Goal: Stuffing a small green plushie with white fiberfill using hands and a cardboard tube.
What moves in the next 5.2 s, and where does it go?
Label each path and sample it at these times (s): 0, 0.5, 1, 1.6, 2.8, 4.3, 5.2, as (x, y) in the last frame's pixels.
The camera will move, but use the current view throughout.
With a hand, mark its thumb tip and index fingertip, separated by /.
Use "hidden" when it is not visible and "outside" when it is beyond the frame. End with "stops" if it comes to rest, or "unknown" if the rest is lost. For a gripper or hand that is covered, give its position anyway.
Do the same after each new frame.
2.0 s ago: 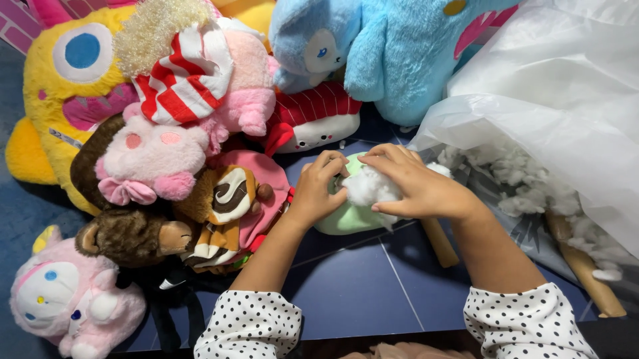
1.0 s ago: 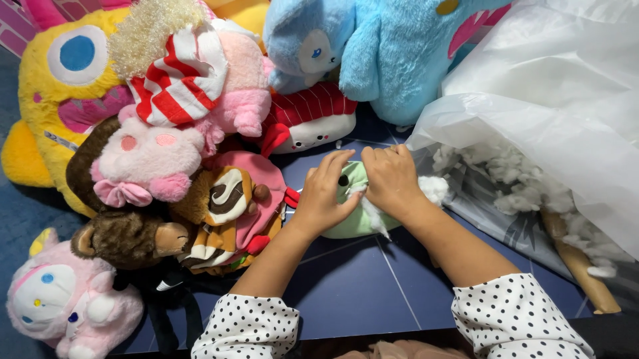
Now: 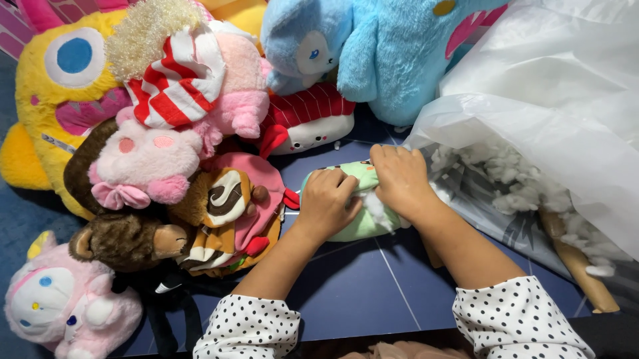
handful of white fiberfill: (374, 207) (359, 202) hidden hidden (360, 185) hidden hidden
left hand: (352, 195)/(350, 187) (344, 191)/(342, 180) (349, 193)/(349, 192) (348, 181)/(348, 173) (347, 183)/(346, 174) (337, 178)/(341, 164) (342, 184)/(347, 181)
right hand: (384, 182)/(379, 164) (370, 190)/(362, 152) (385, 172)/(378, 158) (369, 180)/(365, 146) (376, 177)/(370, 179) (350, 176)/(347, 159) (375, 190)/(358, 156)

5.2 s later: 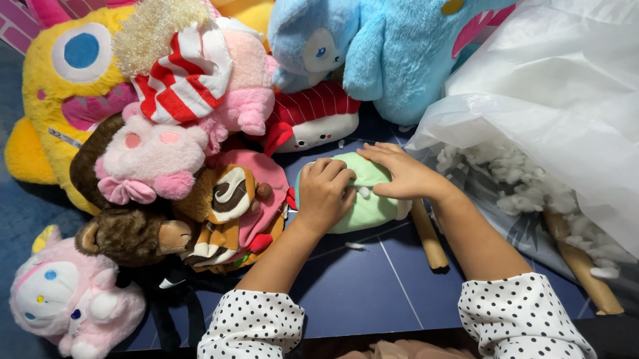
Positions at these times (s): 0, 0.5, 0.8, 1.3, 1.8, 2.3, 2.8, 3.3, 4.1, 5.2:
small tuft of white fiberfill: (448, 210) (448, 210) (448, 210) (448, 210) (448, 210) (448, 210) (448, 210) (447, 213) (446, 218) (373, 147)
left hand: (345, 183)/(351, 180) (351, 202)/(350, 169) (359, 206)/(352, 156) (367, 211)/(365, 169) (358, 189)/(340, 151) (364, 202)/(351, 161) (361, 193)/(349, 149) (361, 190)/(353, 162) (355, 180)/(353, 171) (355, 173)/(350, 176)
right hand: (378, 189)/(362, 155) (380, 178)/(366, 160) (356, 192)/(354, 156) (369, 172)/(365, 164) (363, 178)/(355, 171) (345, 222)/(357, 183) (356, 225)/(370, 167) (374, 223)/(381, 179) (453, 225)/(439, 212) (376, 153)/(371, 138)

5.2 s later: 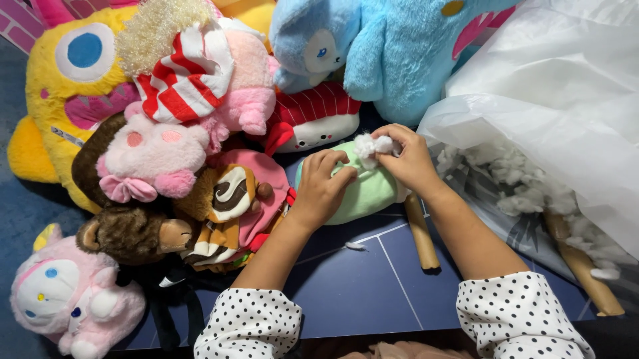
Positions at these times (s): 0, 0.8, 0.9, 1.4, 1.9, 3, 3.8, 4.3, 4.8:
small green plushie: (357, 182) (353, 181) (352, 181) (347, 176) (337, 166) (363, 187) (368, 192) (363, 182) (363, 183)
small tuft of white fiberfill: (373, 147) (351, 169) hidden hidden hidden hidden hidden hidden hidden
left hand: (355, 173)/(351, 176) (350, 172)/(345, 172) (347, 169)/(341, 170) (333, 164)/(328, 166) (323, 159)/(316, 164) (359, 213)/(354, 155) (367, 211)/(362, 175) (356, 197)/(350, 150) (359, 187)/(355, 175)
right hand: (376, 154)/(372, 139) (369, 179)/(358, 175) (366, 195)/(349, 167) (379, 159)/(373, 147) (392, 182)/(391, 165) (371, 192)/(372, 174) (372, 198)/(362, 156) (405, 173)/(394, 138) (486, 170)/(508, 133)

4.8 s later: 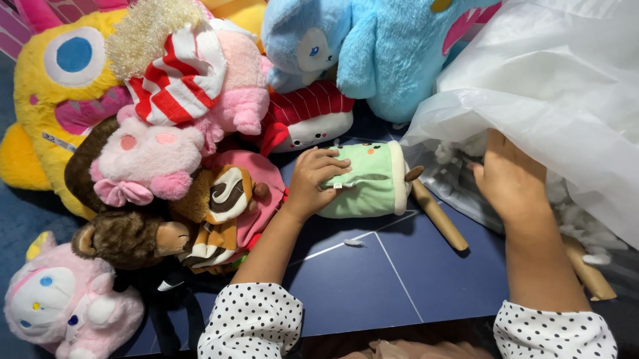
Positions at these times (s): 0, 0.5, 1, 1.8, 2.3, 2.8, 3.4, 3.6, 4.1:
large clump of white fiberfill: hidden (461, 150) (437, 183) (444, 193) (436, 191) (429, 178) (448, 173) stops
small wad of white fiberfill: hidden hidden hidden hidden hidden (425, 181) (359, 165) (350, 169) (358, 180)
left hand: (353, 185)/(349, 173) (352, 185)/(347, 171) (351, 187)/(344, 170) (351, 187)/(345, 169) (352, 190)/(344, 169) (356, 188)/(346, 168) (357, 194)/(344, 165) stops
right hand: (477, 164)/(496, 126) (453, 158)/(470, 139) (456, 195)/(443, 164) (468, 168)/(482, 171) (450, 184)/(454, 149) (418, 185)/(451, 160) (382, 166)/(378, 171) (367, 193)/(364, 192) (370, 170)/(362, 171)

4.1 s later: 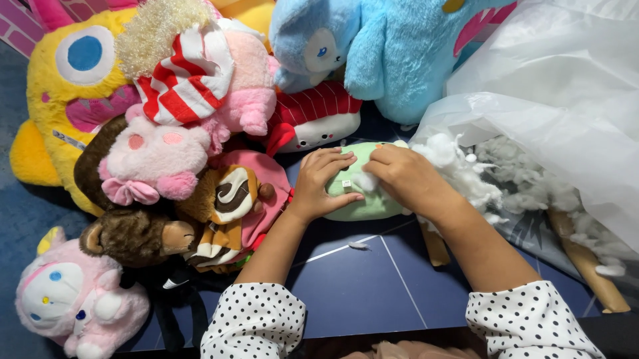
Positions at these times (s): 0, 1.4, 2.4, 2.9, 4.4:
short cardboard tube: (433, 242) (433, 242) (433, 242) (433, 242) (422, 214)
small wad of white fiberfill: (365, 181) (369, 178) (372, 181) (373, 178) (366, 162)
left hand: (364, 197)/(355, 161) (369, 200)/(361, 168) (365, 195)/(360, 167) (364, 192)/(360, 166) (354, 176)/(348, 156)
right hand: (378, 170)/(370, 171) (371, 179)/(369, 170) (387, 184)/(371, 165) (385, 190)/(380, 192) (430, 222)/(413, 207)

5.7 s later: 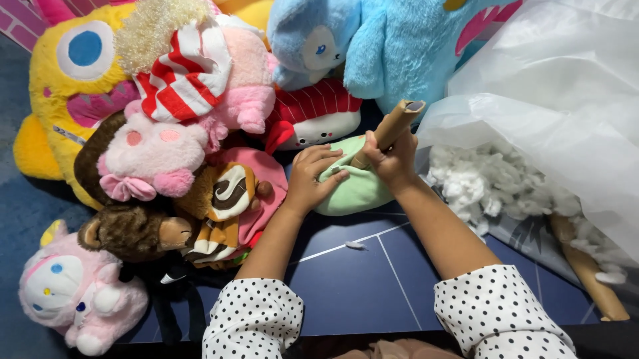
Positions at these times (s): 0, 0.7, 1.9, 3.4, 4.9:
short cardboard tube: (387, 134) (363, 134) (370, 150) (370, 145) (393, 150)
left hand: (348, 173)/(344, 158) (345, 173)/(340, 160) (335, 174)/(328, 153) (328, 167)/(329, 164) (355, 209)/(352, 156)
right hand: (370, 135)/(385, 127) (345, 144)/(358, 144) (347, 162)/(358, 145) (343, 155)/(355, 146) (368, 152)/(378, 149)

